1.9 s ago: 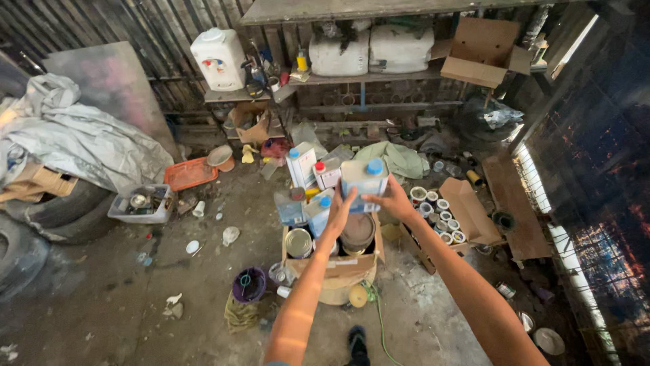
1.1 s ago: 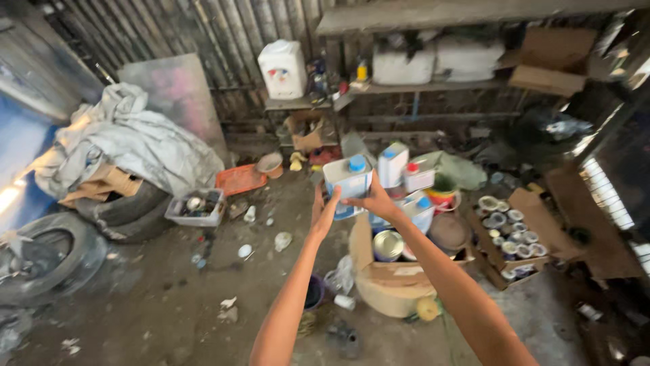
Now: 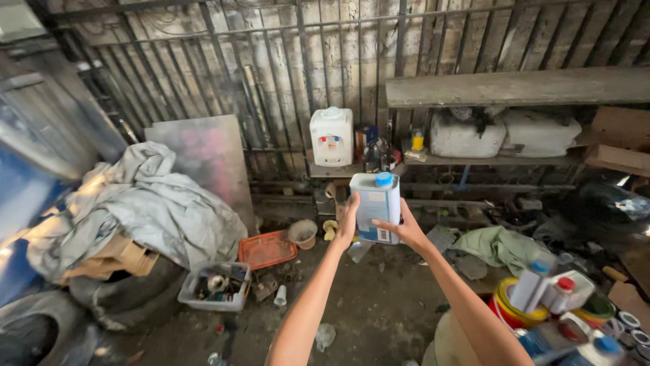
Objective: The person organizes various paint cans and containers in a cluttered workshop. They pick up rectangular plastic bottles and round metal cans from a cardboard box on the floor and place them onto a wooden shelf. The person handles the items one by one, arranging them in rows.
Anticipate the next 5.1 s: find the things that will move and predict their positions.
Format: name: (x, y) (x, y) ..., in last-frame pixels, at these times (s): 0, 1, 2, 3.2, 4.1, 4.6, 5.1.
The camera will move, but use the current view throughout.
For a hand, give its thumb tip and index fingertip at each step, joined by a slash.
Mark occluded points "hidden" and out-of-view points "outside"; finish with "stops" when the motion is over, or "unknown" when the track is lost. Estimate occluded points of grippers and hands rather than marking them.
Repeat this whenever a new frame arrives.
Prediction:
white rectangular can with blue cap: (376, 207) (353, 104) (394, 60) (386, 63) (395, 60) stops
left hand: (355, 194)/(359, 189) (359, 122)/(347, 104) (398, 76)/(392, 62) (391, 74)/(380, 65) (399, 72)/(388, 63) stops
right hand: (374, 222)/(385, 196) (350, 135)/(369, 114) (390, 86)/(404, 66) (399, 67)/(393, 72) (409, 69)/(401, 74) stops

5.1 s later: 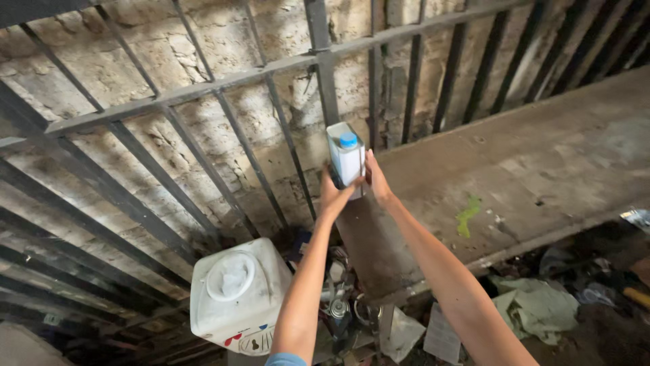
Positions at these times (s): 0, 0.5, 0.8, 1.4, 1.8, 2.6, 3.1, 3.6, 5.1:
white rectangular can with blue cap: hidden hidden outside outside outside outside outside (530, 205) (385, 134)
left hand: (361, 179)/(331, 160) (487, 223)/(478, 211) outside outside outside outside outside (511, 234)/(466, 177) (380, 173)/(376, 171)
right hand: (371, 155)/(355, 157) (536, 215)/(531, 206) outside outside outside outside outside (505, 205)/(546, 191) (383, 164)/(390, 138)

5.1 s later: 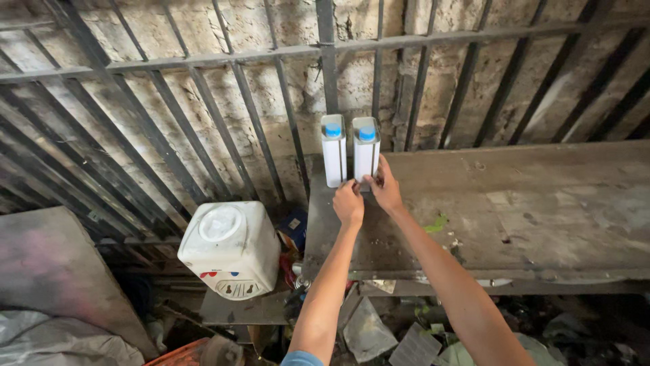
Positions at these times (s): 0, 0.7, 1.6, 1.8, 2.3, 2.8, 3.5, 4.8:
left hand: (358, 185)/(356, 182) (360, 187)/(352, 178) (370, 196)/(352, 182) (372, 201)/(351, 184) (411, 210)/(405, 196) (632, 346)/(631, 315) outside outside
right hand: (367, 178)/(381, 154) (363, 174)/(376, 152) (363, 179)/(373, 154) (362, 179)/(372, 154) (416, 195)/(428, 166) outside unknown

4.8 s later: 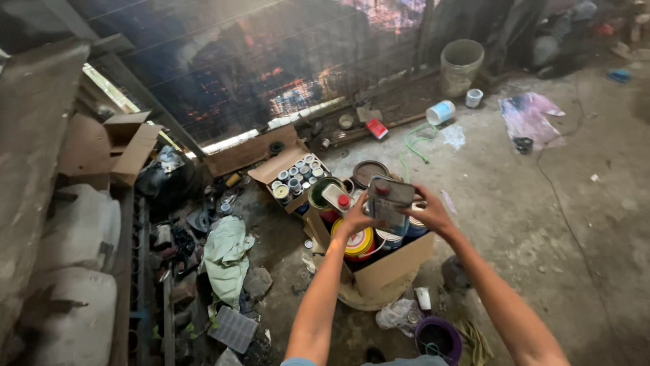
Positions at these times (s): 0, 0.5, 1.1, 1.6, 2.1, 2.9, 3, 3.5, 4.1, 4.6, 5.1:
dirty rectangular can with red cap: (389, 203) (240, 176) outside outside outside outside outside outside outside outside outside
left hand: (386, 222)/(374, 192) (263, 184)/(228, 185) outside outside outside outside outside outside outside outside (93, 229)/(92, 222)
right hand: (401, 210)/(406, 186) (262, 188)/(271, 162) outside outside outside outside outside outside outside outside (118, 197)/(120, 193)

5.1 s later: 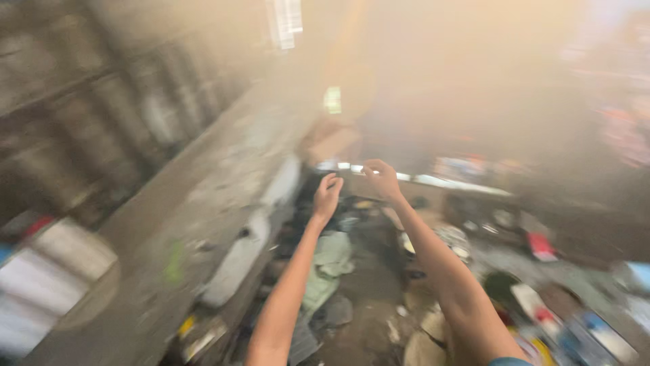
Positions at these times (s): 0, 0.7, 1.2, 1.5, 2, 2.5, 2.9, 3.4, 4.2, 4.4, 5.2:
white and blue rectangular can with blue cap: hidden (581, 292) (581, 292) (581, 292) (581, 292) (597, 303) (621, 272) (495, 214) (187, 225) (141, 221) (122, 228)
left hand: (339, 181)/(333, 175) (553, 270)/(541, 253) (627, 324)/(612, 304) (629, 337)/(615, 312) (598, 319)/(590, 297) (593, 331)/(573, 304) (634, 316)/(589, 266) (526, 252)/(490, 220) (214, 267)/(157, 250) (164, 259)/(108, 244) (81, 243)/(62, 239)
right hand: (366, 168)/(365, 165) (620, 281)/(620, 277) outside (644, 352)/outside (616, 340)/outside (606, 316)/(624, 298) (642, 273)/outside (503, 241)/(509, 214) (188, 271)/(189, 224) (135, 257)/(135, 216) (104, 232)/(107, 200)

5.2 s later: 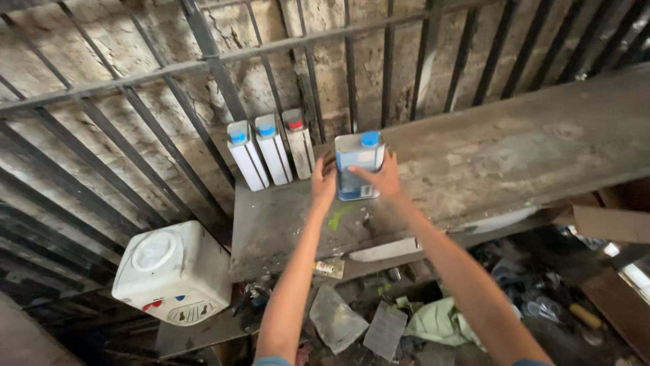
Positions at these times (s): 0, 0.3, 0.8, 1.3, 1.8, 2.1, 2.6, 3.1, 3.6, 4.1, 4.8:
white and blue rectangular can with blue cap: (359, 166) (346, 152) (333, 150) (329, 147) (330, 144) (330, 145) (342, 151) (342, 151) (342, 151) hidden hidden
left hand: (334, 163)/(328, 150) (337, 163)/(332, 157) (336, 170)/(326, 164) (333, 169)/(323, 172) (332, 170)/(322, 171) (336, 173)/(322, 174) (381, 169)/(378, 169) (526, 286)/(524, 271) outside outside outside
right hand: (351, 171)/(370, 147) (342, 171)/(367, 154) (343, 179)/(350, 153) (334, 172)/(342, 153) (332, 170)/(339, 148) (336, 174)/(341, 156) (384, 173)/(387, 158) (558, 305)/(574, 295) outside outside outside

